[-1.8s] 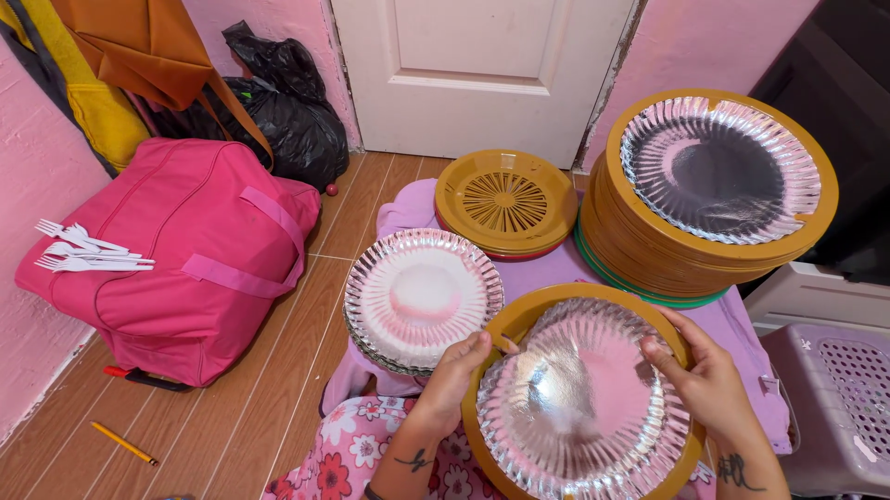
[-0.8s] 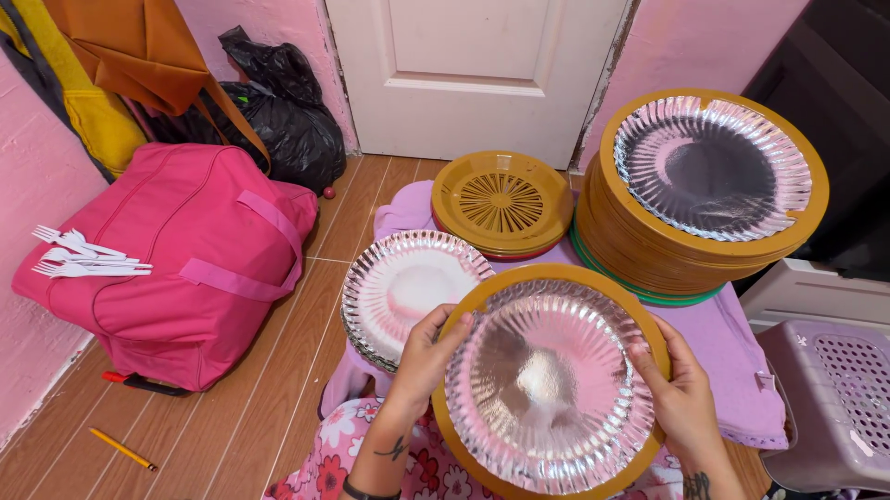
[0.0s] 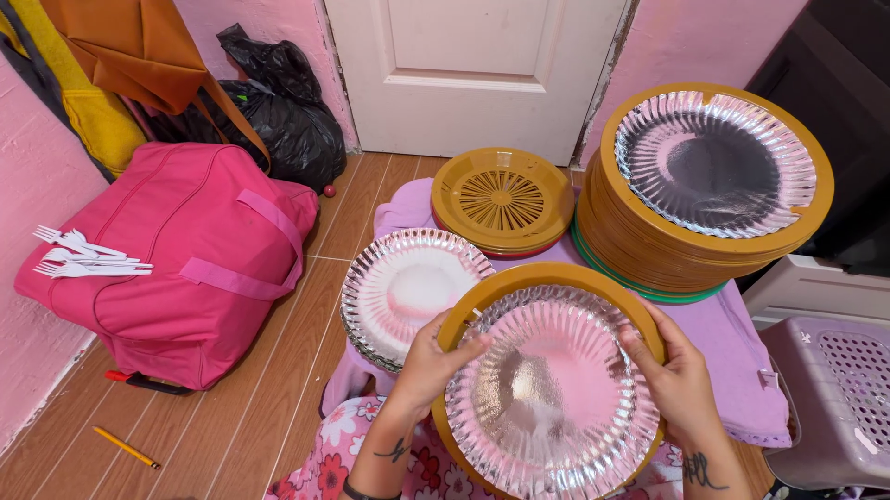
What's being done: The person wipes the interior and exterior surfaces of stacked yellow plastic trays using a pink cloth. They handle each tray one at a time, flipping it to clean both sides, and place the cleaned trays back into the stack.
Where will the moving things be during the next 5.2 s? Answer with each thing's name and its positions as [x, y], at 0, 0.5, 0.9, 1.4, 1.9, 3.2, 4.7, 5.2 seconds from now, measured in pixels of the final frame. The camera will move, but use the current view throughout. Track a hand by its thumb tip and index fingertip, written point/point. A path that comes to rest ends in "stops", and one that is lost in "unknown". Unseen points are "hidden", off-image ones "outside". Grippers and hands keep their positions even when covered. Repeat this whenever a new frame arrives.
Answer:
yellow plastic tray: [548, 382] [534, 314] [548, 372] [555, 334] [415, 148] [466, 206] [526, 252] [508, 246]
silver foil plate: [552, 397] [552, 324] [562, 388] [560, 372] [566, 366] [402, 301] stops
pink cloth: hidden hidden hidden hidden [629, 299] [605, 308] [484, 331] [450, 336]
left hand: [480, 339]/[480, 314] [413, 300]/[425, 295] [477, 296]/[482, 288] [468, 275]/[485, 283] [336, 182]/[352, 180] [362, 230]/[391, 211] [408, 270]/[436, 241] [409, 284]/[444, 263]
right hand: [627, 337]/[633, 303] [601, 342]/[614, 312] [618, 348]/[633, 300] [619, 347]/[668, 324] [634, 353]/[641, 344] [607, 320]/[618, 296] [493, 353]/[478, 321] [460, 368]/[442, 328]

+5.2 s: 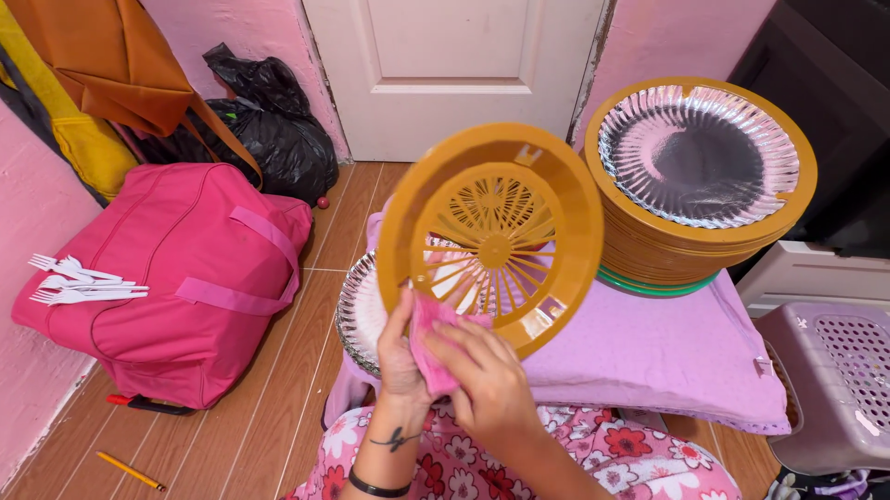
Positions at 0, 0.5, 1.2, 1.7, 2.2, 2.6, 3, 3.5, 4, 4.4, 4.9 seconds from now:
yellow plastic tray: [494, 249] [470, 233] [469, 245] [475, 242] [448, 249] [482, 256] [467, 257] [498, 274] [521, 290] [531, 301] [518, 297]
pink cloth: [439, 343] [468, 335] [482, 353] [482, 343] [526, 325] [538, 327] [514, 341] [570, 299] [472, 342] [526, 263] [539, 307]
left hand: [397, 293]/[431, 269] [395, 288]/[415, 255] [450, 313]/[480, 304] [418, 302]/[441, 272] [477, 345]/[458, 288] [431, 331]/[462, 305] [412, 322]/[442, 294] [474, 375]/[483, 353] [489, 389]/[492, 355] [501, 391]/[511, 367] [498, 389]/[509, 351]
right hand: [452, 374]/[431, 336] [460, 391]/[456, 345] [487, 382]/[484, 345] [497, 381]/[479, 337] [533, 340]/[528, 313] [538, 357]/[524, 318] [522, 381]/[494, 349] [565, 331]/[561, 294] [466, 370]/[442, 340] [529, 301]/[510, 266] [536, 329]/[517, 297]

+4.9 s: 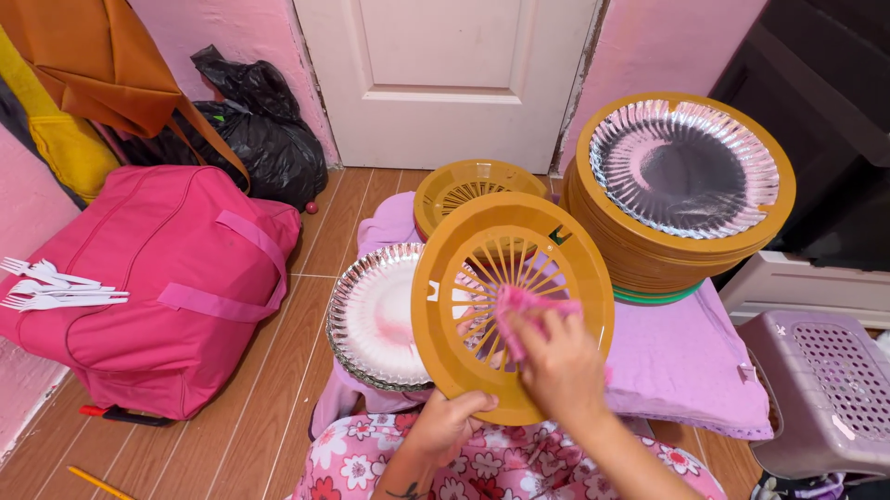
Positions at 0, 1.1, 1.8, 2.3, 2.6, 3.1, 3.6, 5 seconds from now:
yellow plastic tray: [512, 307] [531, 316] [466, 245] [501, 277] [464, 248] [542, 309] [531, 279] [518, 291]
pink cloth: [533, 317] [510, 253] [548, 321] [584, 391] [643, 340] [582, 298] [531, 322] [628, 225]
left hand: [492, 398]/[502, 360] [501, 403]/[512, 372] [445, 346]/[465, 287] [386, 291]/[402, 270] [358, 293]/[374, 273] [419, 315]/[438, 308] [419, 306]/[439, 296] [423, 304]/[446, 298]
right hand: [530, 339]/[511, 306] [531, 276]/[514, 256] [535, 356]/[525, 320] [569, 350]/[575, 317] [627, 335]/[634, 314] [620, 318]/[603, 283] [570, 336]/[570, 318] [603, 227]/[627, 203]

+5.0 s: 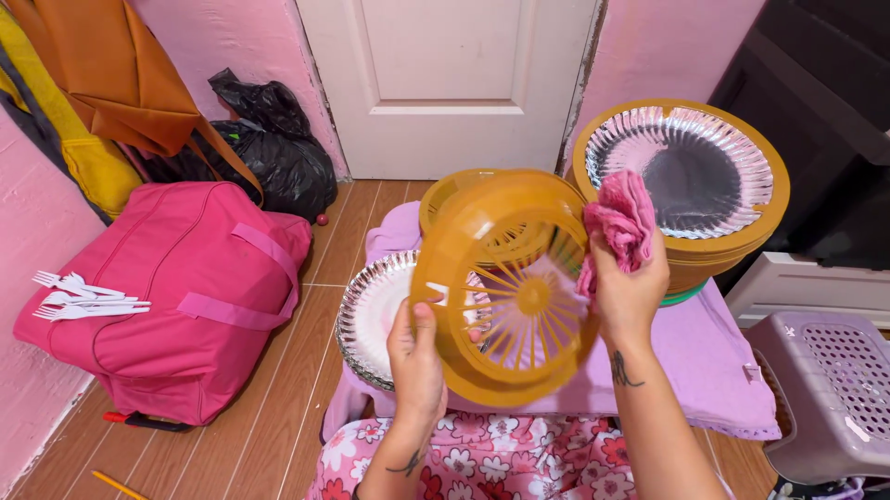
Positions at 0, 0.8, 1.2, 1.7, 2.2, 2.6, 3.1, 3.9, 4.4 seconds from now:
yellow plastic tray: [515, 290] [516, 304] [464, 236] [481, 270] [502, 293] [540, 315] [496, 275] [502, 286] [508, 287]
pink cloth: [619, 225] [436, 322] [512, 352] [569, 336] [611, 319] [473, 314] [580, 295] [540, 307] [450, 342]
left hand: [423, 304]/[446, 298] [412, 295]/[446, 278] [369, 278]/[399, 265] [390, 301]/[419, 288] [402, 308]/[425, 307] [466, 326]/[478, 318] [388, 306]/[411, 297] [408, 307]/[433, 305] [420, 320]/[437, 311]
right hand: [595, 228]/[618, 203] [451, 342]/[444, 311] [507, 374]/[516, 341] [575, 344]/[585, 323] [598, 319]/[623, 299] [478, 336]/[485, 300] [580, 314]/[590, 280] [533, 319]/[551, 284] [468, 357]/[458, 313]

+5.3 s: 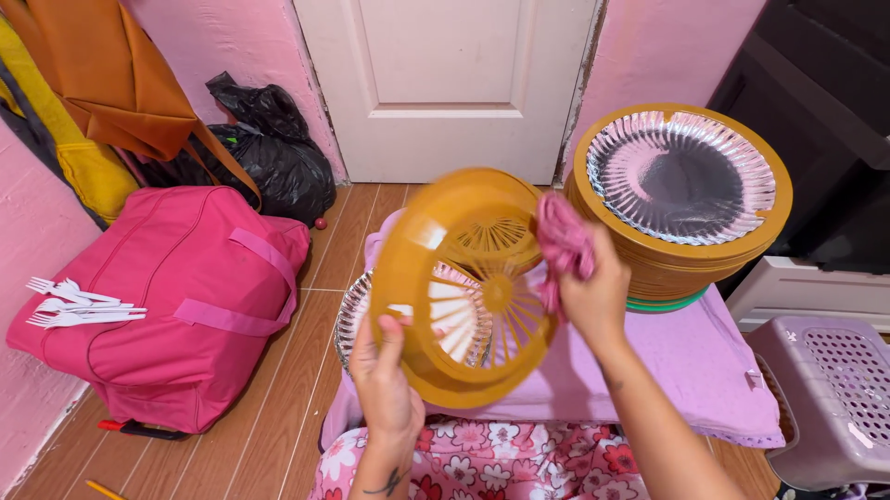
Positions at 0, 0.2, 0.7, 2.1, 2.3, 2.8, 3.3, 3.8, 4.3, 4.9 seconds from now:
yellow plastic tray: [477, 289] [432, 245] [514, 265] [485, 269] [473, 246] [497, 214] [486, 203] stops
pink cloth: [563, 243] [536, 344] [632, 314] [515, 341] [524, 376] [644, 348] [640, 346] [631, 343] [668, 351] [456, 313]
yellow plastic tray: [683, 181] [683, 181] [683, 181] [683, 181] [683, 181] [683, 181] [683, 181] [693, 177] [505, 248] [523, 307]
silver foil plate: [680, 176] [680, 176] [680, 176] [680, 176] [680, 176] [680, 176] [680, 176] [689, 173] [505, 249] [527, 306]
left hand: [387, 316]/[397, 297] [342, 292]/[351, 276] [410, 297]/[409, 277] [422, 320]/[457, 289] [418, 283]/[442, 261] [466, 213]/[433, 233] [535, 209]/[503, 212] [604, 188]/[569, 174] [414, 287]/[434, 265] [434, 328]/[462, 318]
right hand: [562, 257]/[568, 230] [539, 333]/[540, 302] [589, 311]/[592, 285] [522, 356]/[524, 330] [523, 380]/[525, 350] [646, 347]/[655, 327] [637, 347]/[645, 326] [629, 347]/[641, 325] [676, 350]/[683, 334] [475, 331]/[470, 292]

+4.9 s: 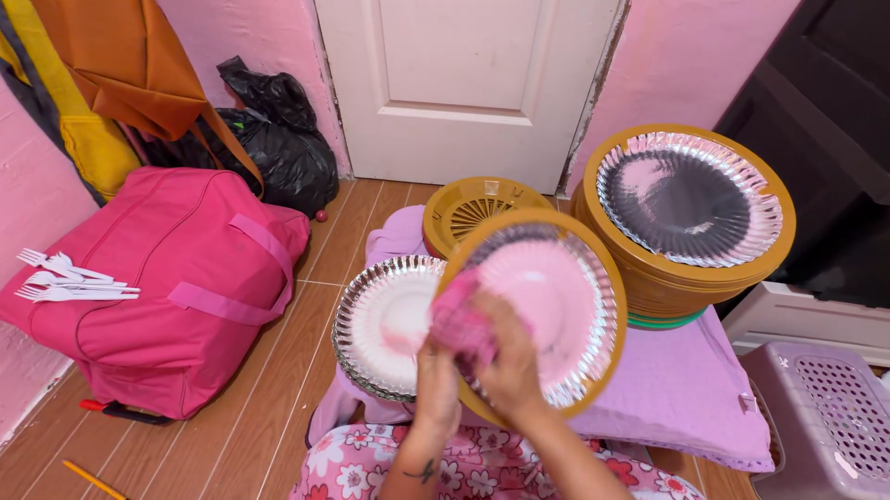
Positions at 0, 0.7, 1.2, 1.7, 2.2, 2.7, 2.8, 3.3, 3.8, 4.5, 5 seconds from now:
pink cloth: [462, 318] [475, 332] [544, 286] [529, 272] [455, 374] [459, 398] [483, 360] [453, 386] [610, 358] hidden hidden
yellow plastic tray: [528, 317] [532, 317] [511, 335] [497, 329] [509, 308] [501, 296] [486, 300] [510, 318] [478, 302] [549, 374] [565, 381]
silver foil plate: [533, 315] [535, 317] [514, 335] [501, 330] [511, 310] [503, 299] [490, 301] [511, 320] [479, 302] [549, 376] [562, 383]
left hand: [437, 332]/[464, 323] [436, 323]/[463, 311] [419, 323]/[448, 312] [436, 330]/[453, 350] [409, 317]/[435, 319] [395, 317]/[423, 326] [389, 321]/[417, 333] [400, 320]/[429, 312] [373, 318]/[392, 296] [440, 324]/[442, 309] [460, 332]/[470, 342]
right hand: [479, 337]/[477, 298] [491, 351]/[487, 320] [562, 306]/[560, 270] [539, 289]/[545, 259] [456, 403]/[457, 377] [463, 435]/[460, 396] [501, 386]/[499, 353] [459, 415]/[452, 383] [603, 381]/[593, 330] [626, 374]/[630, 353] [642, 378]/[644, 361]

